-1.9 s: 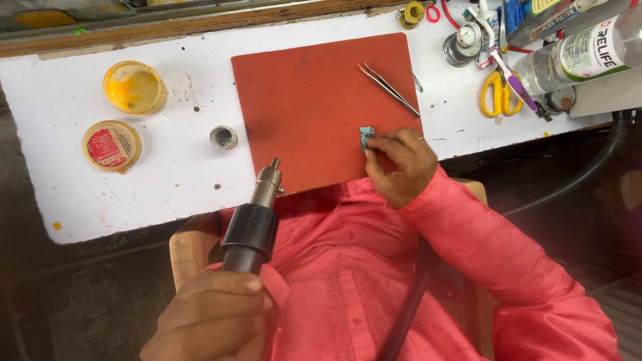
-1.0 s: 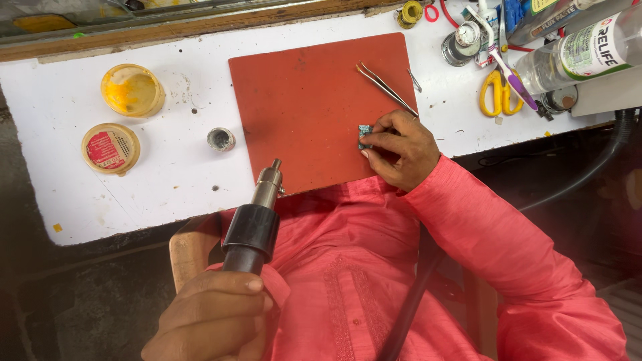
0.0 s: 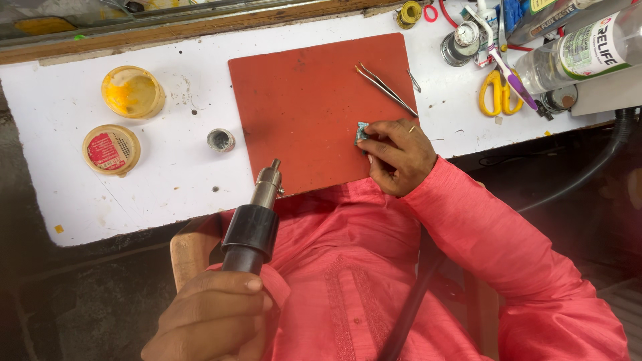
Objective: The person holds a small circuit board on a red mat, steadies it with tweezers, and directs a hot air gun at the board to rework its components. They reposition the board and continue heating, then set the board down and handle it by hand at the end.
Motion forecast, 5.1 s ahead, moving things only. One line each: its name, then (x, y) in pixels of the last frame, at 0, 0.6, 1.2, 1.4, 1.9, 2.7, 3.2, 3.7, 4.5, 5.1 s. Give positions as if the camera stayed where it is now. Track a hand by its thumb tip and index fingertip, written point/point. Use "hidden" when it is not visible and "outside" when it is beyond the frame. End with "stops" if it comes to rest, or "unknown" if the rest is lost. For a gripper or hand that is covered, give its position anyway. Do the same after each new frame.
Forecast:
hot air gun: (251, 231) (259, 253) (261, 253) (264, 257) (292, 241) (407, 108) (372, 133) (209, 147) (232, 150) (272, 170)
small green circuit board: (362, 133) (374, 156) (374, 160) (379, 165) (399, 78) stops
small metal blade: (414, 81) (414, 81) (414, 81) (414, 81) (414, 81) (414, 81) (419, 75) (450, 78) (433, 87) (408, 69)
left hand: (281, 295)/(243, 332) (290, 325)/(253, 360) (292, 323)/(251, 360) (299, 323)/(259, 359) (324, 314)/(292, 339) unknown
right hand: (378, 154)/(365, 143) (377, 164)/(371, 155) (371, 169)/(374, 145) (376, 169)/(381, 141) (410, 146)/(414, 125) (504, 4)/outside (471, 8)/outside (484, 13)/(487, 9) (488, 45)/(481, 31) (473, 20)/(494, 9)

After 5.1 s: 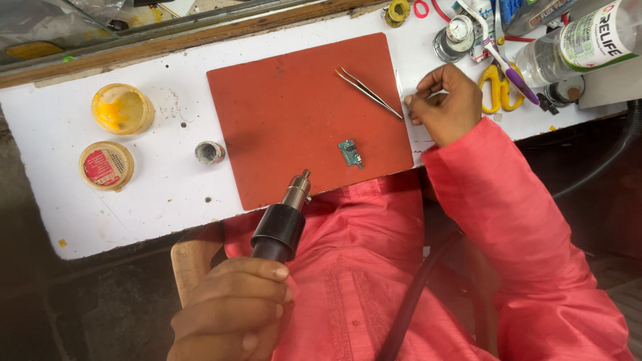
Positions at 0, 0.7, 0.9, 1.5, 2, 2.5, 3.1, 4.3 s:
hot air gun: (279, 230) (277, 226) (286, 222) (325, 214) (305, 219) (282, 218) stops
small metal blade: (400, 88) (435, 138) (442, 151) (361, 177) (367, 188) (383, 196) (372, 196) (366, 196)
left hand: (299, 312)/(242, 329) (293, 316)/(243, 326) (300, 312)/(255, 318) (328, 286)/(287, 294) (293, 315)/(275, 313) (268, 313)/(262, 304) (279, 310)/(256, 307) (277, 297)/(252, 300)
right hand: (411, 98)/(423, 91) (438, 167)/(431, 141) (435, 162)/(432, 147) (381, 177)/(384, 165) (369, 181)/(371, 175) (368, 183)/(369, 177) (368, 183)/(367, 176) (367, 178)/(367, 171)

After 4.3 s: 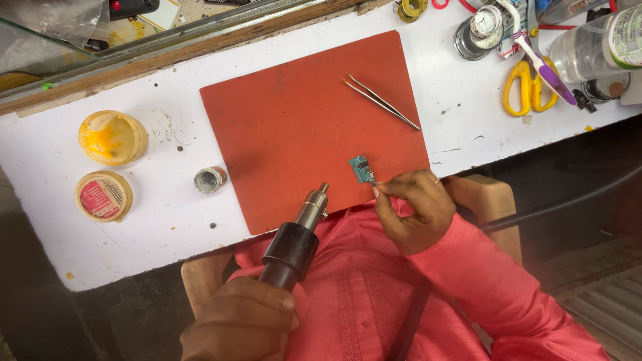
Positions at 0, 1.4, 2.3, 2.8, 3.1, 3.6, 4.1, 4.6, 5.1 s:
left hand: (296, 342)/(270, 346) (304, 337)/(266, 355) (306, 335)/(263, 358) (305, 336)/(268, 354) (306, 338)/(267, 358) (307, 331)/(266, 354) (306, 337)/(264, 357) (302, 339)/(259, 360) (303, 340)/outside
right hand: (381, 190)/(382, 185) (377, 184)/(373, 177) (379, 185)/(378, 180) (380, 186)/(377, 181) (381, 187)/(378, 181) (382, 187)/(381, 183) (381, 185)/(380, 181) (382, 177)/(377, 171) (381, 175)/(376, 171)

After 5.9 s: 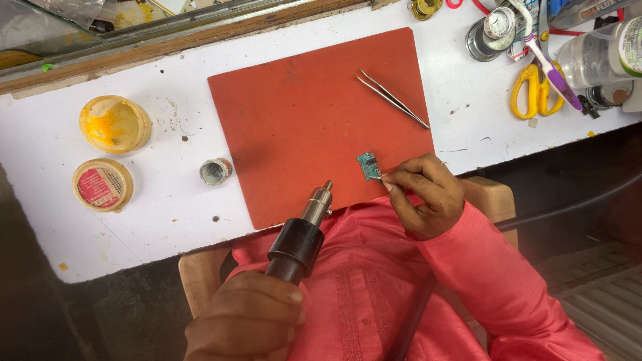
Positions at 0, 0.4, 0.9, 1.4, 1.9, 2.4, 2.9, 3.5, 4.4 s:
hot air gun: (297, 245) (298, 245) (298, 244) (299, 246) (311, 250) (331, 244) (331, 238) (330, 237) (328, 234)
left hand: (310, 328)/(264, 351) (310, 334)/(267, 358) (310, 331)/(266, 352) (311, 334)/(267, 355) (300, 356)/(270, 356) (309, 345)/(292, 333) (315, 332)/(291, 326) (312, 332)/(288, 325) (306, 330)/(284, 322)
right hand: (390, 180)/(388, 177) (390, 180)/(390, 177) (388, 180)/(388, 177) (388, 181)/(388, 177) (389, 182)/(387, 177) (386, 183)/(386, 177) (386, 182)/(386, 177) (390, 180)/(390, 175) (387, 167)/(389, 165)

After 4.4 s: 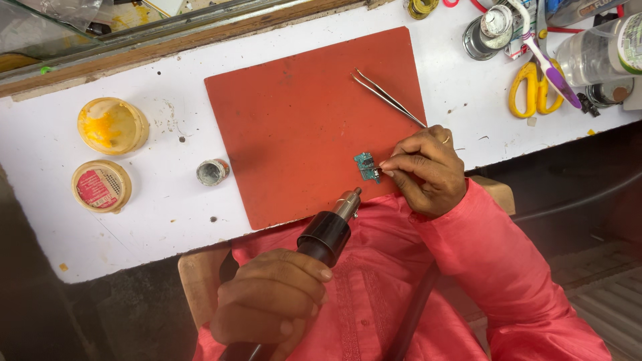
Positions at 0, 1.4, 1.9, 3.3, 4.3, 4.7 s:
hot air gun: (324, 236) (324, 236) (319, 241) (325, 265) (330, 244) (328, 246)
curved metal tweezers: (390, 99) (390, 99) (390, 99) (425, 186) (416, 186) (416, 185)
small metal blade: (377, 166) (378, 166) hidden (487, 78) stops
left hand: (302, 333)/(280, 324) (306, 330)/(281, 324) (307, 351)/(281, 339) (331, 336)/(283, 357) (335, 302)/(289, 326) (333, 307)/(286, 329)
right hand: (385, 167)/(387, 166) (385, 167)/(387, 165) (461, 123)/(465, 121) (418, 190)/(418, 176) (415, 190)/(412, 181) (415, 186)/(412, 180)

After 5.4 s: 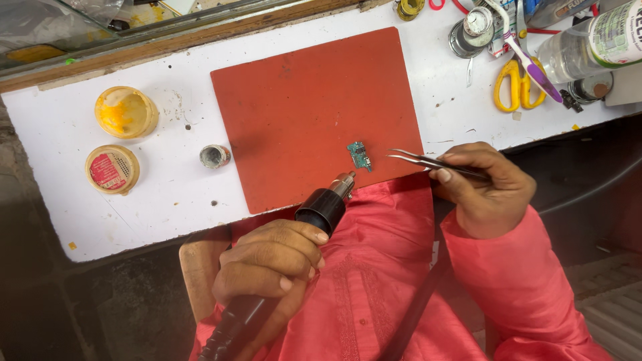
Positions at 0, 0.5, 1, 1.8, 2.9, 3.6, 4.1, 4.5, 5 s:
hot air gun: (320, 212) (320, 207) (320, 204) (318, 199) (318, 196) (320, 199) (318, 196) (323, 206) (323, 203)
curved metal tweezers: (438, 165) (442, 161) (432, 166) (428, 164) (413, 190) (434, 148) (424, 134) stops
left hand: (326, 270)/(282, 279) (322, 263)/(279, 273) (321, 259)/(280, 267) (318, 255)/(278, 259) (318, 252)/(280, 260) (317, 266)/(278, 268) (317, 255)/(276, 261) (322, 270)/(283, 271) (326, 261)/(283, 265)
right hand: (440, 173)/(450, 160) (450, 170)/(469, 140) (431, 175)/(455, 147) (425, 175)/(430, 154) (405, 196)/(410, 185) (427, 152)/(436, 139) (422, 141)/(431, 128) (418, 142)/(426, 129) (416, 143)/(423, 128)

